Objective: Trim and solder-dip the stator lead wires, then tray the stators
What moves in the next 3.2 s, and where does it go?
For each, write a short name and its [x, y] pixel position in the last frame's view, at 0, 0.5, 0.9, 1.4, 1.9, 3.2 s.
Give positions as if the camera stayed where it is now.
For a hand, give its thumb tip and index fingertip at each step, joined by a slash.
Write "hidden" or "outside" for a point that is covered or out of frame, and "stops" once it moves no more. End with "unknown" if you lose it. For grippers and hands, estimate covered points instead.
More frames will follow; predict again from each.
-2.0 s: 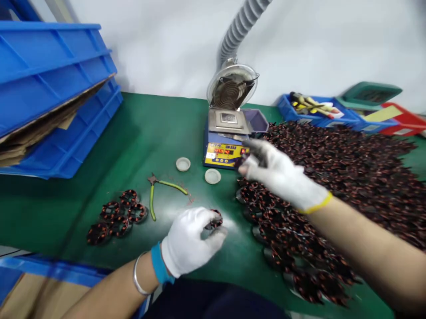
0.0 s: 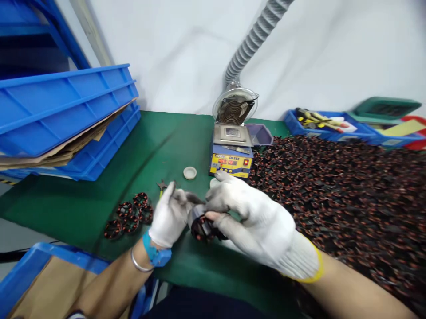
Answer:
black stator with copper windings: [202, 223] [201, 224] [204, 225] [187, 194] [198, 202] [228, 208]
left hand: [178, 182]/[178, 205] [195, 188]/[194, 209] [191, 187]/[203, 208] [198, 202]/[181, 188] [206, 210]/[192, 197] [205, 200]/[196, 211]
right hand: [212, 209]/[214, 219] [210, 213]/[209, 221] [219, 215]/[220, 221] [240, 195]/[245, 197] [223, 200]/[220, 204] [229, 214]/[225, 196]

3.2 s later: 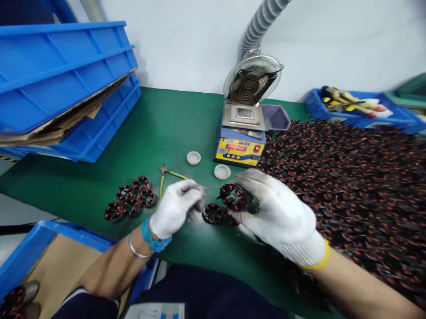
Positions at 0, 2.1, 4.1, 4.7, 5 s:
black stator with copper windings: [234, 197] [257, 102] [275, 131] [286, 103] [260, 140]
left hand: [209, 188]/[198, 199] [211, 192]/[210, 189] [211, 196]/[211, 192] [211, 199]/[213, 194] [211, 202]/[212, 195]
right hand: [234, 202]/[231, 183] [252, 119]/[252, 95] [266, 145]/[271, 120] [272, 117]/[282, 97] unknown

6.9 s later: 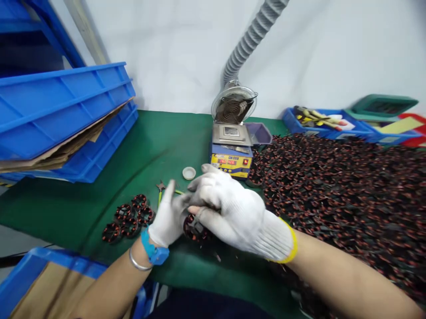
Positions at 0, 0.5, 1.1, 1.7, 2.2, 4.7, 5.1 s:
black stator with copper windings: [196, 225] [198, 228] [188, 204] [211, 207] [219, 206] [231, 117] [238, 114]
right hand: [195, 203]/[198, 208] [202, 212]/[203, 219] [198, 217]/[196, 188] [221, 210]/[211, 196] [225, 213]/[221, 197] [229, 121]/[235, 113] [228, 118]/[247, 120]

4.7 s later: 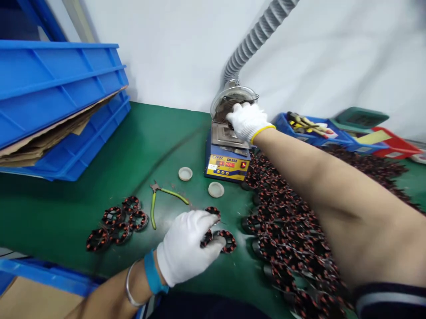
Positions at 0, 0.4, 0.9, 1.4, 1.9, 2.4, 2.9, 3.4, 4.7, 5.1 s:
black stator with copper windings: [234, 118] [242, 116] [249, 174] [204, 215] stops
black stator with copper windings: hidden hidden hidden hidden [248, 222] [205, 227] [204, 249] [207, 230] [230, 224] [232, 224]
left hand: [218, 234]/[220, 220] [220, 238]/[223, 223] [223, 238]/[221, 222] [208, 220]/[209, 207] [213, 227]/[211, 206] [212, 224]/[211, 210] [197, 198]/[207, 225] [201, 202]/[211, 226] unknown
right hand: [231, 122]/[236, 113] [230, 118]/[247, 122] [245, 181]/[243, 161] [248, 224]/[235, 204] [252, 229]/[240, 209] [224, 235]/[222, 223] [219, 234]/[213, 237] [218, 221]/[214, 224] [234, 225]/[226, 205] [235, 226]/[228, 204]

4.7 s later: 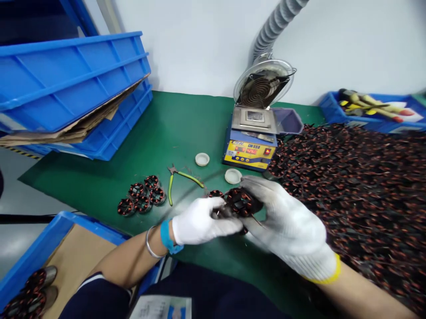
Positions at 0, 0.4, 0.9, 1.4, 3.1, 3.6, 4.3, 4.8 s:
black stator with copper windings: [242, 202] [244, 202] [257, 168] [245, 174] [282, 89] [293, 87] [285, 144] [272, 107]
right hand: [246, 204]/[239, 184] [247, 206]/[242, 184] [254, 177]/[258, 163] [246, 182]/[246, 169] [266, 95]/[284, 96] [269, 96]/[286, 97] [278, 153]/[282, 129] [274, 109]/[269, 102]

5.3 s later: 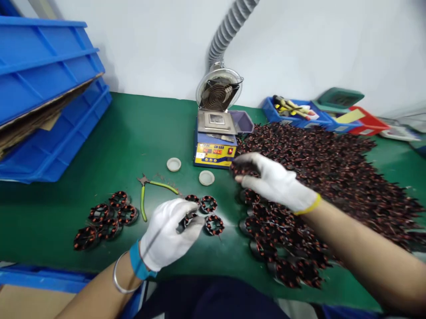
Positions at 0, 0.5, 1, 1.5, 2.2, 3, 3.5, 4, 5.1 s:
black stator with copper windings: [243, 168] [181, 200] stops
black stator with copper windings: hidden hidden [242, 198] [194, 212] [191, 240] [182, 208] [209, 218] [218, 214] [216, 176]
left hand: [197, 215]/[198, 209] [194, 213]/[197, 208] [194, 209]/[195, 203] [210, 226]/[198, 193] [188, 202]/[197, 217] [201, 219]/[155, 177] [198, 218]/[197, 214] [202, 214]/[192, 222] [204, 226]/[205, 227]
right hand: [237, 175]/[235, 160] [240, 213]/[233, 188] [242, 199]/[238, 183] [210, 214]/[207, 202] [202, 224]/[202, 228] [216, 206]/[212, 190] [217, 219]/[204, 204] [223, 215]/[214, 200] [217, 186]/[216, 173]

